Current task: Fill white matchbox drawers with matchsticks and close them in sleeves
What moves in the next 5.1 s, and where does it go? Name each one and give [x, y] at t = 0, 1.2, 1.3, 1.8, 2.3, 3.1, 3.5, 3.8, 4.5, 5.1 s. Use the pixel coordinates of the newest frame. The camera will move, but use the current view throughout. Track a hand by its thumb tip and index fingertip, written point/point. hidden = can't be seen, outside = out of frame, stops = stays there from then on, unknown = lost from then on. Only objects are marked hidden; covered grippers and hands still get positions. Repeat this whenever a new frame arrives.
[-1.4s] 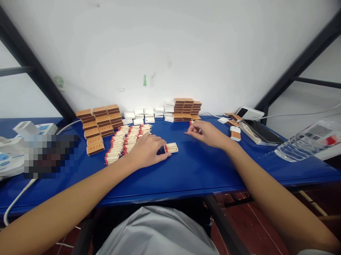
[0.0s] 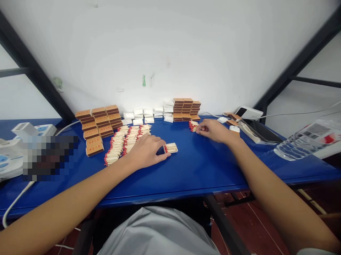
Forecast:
right hand: [197, 131]/[197, 134] [193, 132]/[197, 134] [191, 133]/[195, 135] [197, 131]/[198, 133] [190, 133]/[195, 136] [184, 134]/[185, 136] [197, 131]/[197, 134] [197, 132]/[195, 133] [192, 133]/[195, 135] [191, 133]/[195, 135]

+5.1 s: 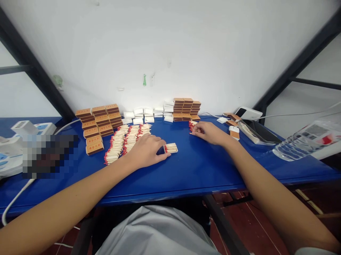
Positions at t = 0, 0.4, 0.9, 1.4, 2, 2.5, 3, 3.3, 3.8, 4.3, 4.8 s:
red-tipped matchstick: [193, 134] [176, 141] hidden hidden hidden hidden hidden hidden hidden hidden hidden
red-tipped matchstick: hidden hidden hidden hidden [196, 132] [172, 145] hidden hidden hidden hidden hidden
right hand: [191, 133]/[195, 135] [176, 140]/[177, 142] [177, 138]/[178, 140] [196, 132]/[198, 134] [193, 131]/[199, 134] [173, 147]/[174, 149] [183, 134]/[184, 136] [199, 128]/[199, 131] [196, 132]/[199, 134] [196, 132]/[198, 133] [193, 133]/[196, 135]

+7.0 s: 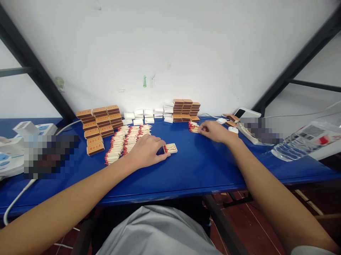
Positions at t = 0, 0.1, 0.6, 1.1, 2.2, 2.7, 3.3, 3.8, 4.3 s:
red-tipped matchstick: hidden hidden [193, 133] [187, 133] [172, 145] [171, 145] [170, 147] hidden hidden
right hand: [200, 131]/[200, 134] [200, 131]/[200, 134] [193, 131]/[198, 136] [186, 133]/[191, 136] [173, 144]/[175, 147] [171, 146]/[171, 148] [172, 147]/[169, 149] [173, 148]/[172, 149] [173, 147]/[175, 149]

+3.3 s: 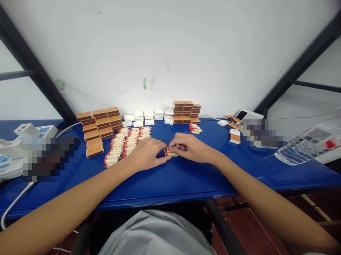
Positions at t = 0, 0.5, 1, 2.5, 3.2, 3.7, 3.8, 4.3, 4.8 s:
white matchbox drawer: [171, 152] [171, 152] [170, 151] [170, 151] [171, 151] [169, 151] [170, 151] [169, 150] [160, 138]
brown matchbox sleeve: [178, 119] [178, 119] [178, 119] [178, 119] [178, 119] [177, 119] [177, 119] [177, 119] [176, 138]
left hand: [168, 157]/[164, 152] [168, 157]/[163, 152] [168, 157]/[163, 153] [168, 157]/[163, 152] [168, 156]/[163, 152] [168, 156]/[162, 151] [168, 156]/[162, 151] [168, 156]/[162, 151] [159, 142]/[153, 138]
right hand: [172, 149]/[169, 151] [173, 150]/[172, 151] [173, 150]/[175, 152] [173, 150]/[173, 152] [184, 129]/[183, 132] [181, 122]/[179, 120] [182, 121]/[180, 120] [182, 119]/[180, 118] [180, 140]/[179, 138]

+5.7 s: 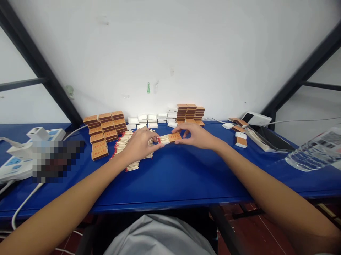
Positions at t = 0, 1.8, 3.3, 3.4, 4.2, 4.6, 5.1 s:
brown matchbox sleeve: [175, 137] [98, 116] hidden [92, 119] stops
white matchbox drawer: [141, 126] [141, 126] [141, 126] [141, 126] [154, 124] [153, 125] [158, 124]
left hand: [164, 145]/[160, 143] [95, 121]/[87, 119] unknown
right hand: [174, 143]/[173, 135] [171, 128]/[167, 126] [168, 131]/[167, 140] [169, 131]/[167, 140] [182, 128]/[182, 131] [191, 122]/[191, 127] [199, 123]/[199, 126]

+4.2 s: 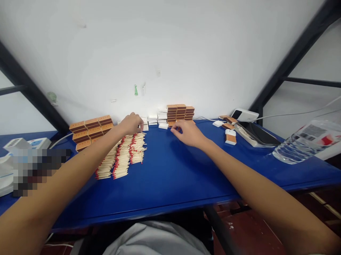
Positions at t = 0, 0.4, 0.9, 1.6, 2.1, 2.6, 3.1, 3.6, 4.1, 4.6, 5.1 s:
white matchbox drawer: [145, 127] [144, 128] [149, 127] [160, 156] stops
few red-tipped matchsticks: hidden hidden hidden [189, 136] [175, 147] [175, 147] [175, 147] [162, 152] [160, 155] [161, 156] [175, 146]
left hand: [140, 131]/[140, 131] [141, 131]/[140, 132] [144, 128]/[144, 131] [157, 162]/[161, 150] [156, 159]/[160, 146] [156, 159]/[161, 145] [157, 159]/[161, 144] stops
right hand: [172, 130]/[172, 133] [181, 123]/[182, 129] [189, 124]/[190, 127] [192, 137]/[193, 137] [176, 149]/[180, 148] [179, 149]/[181, 149] [177, 149]/[179, 150] [167, 152]/[167, 153] [167, 155]/[166, 156] [167, 156]/[167, 159] [174, 146]/[177, 143]

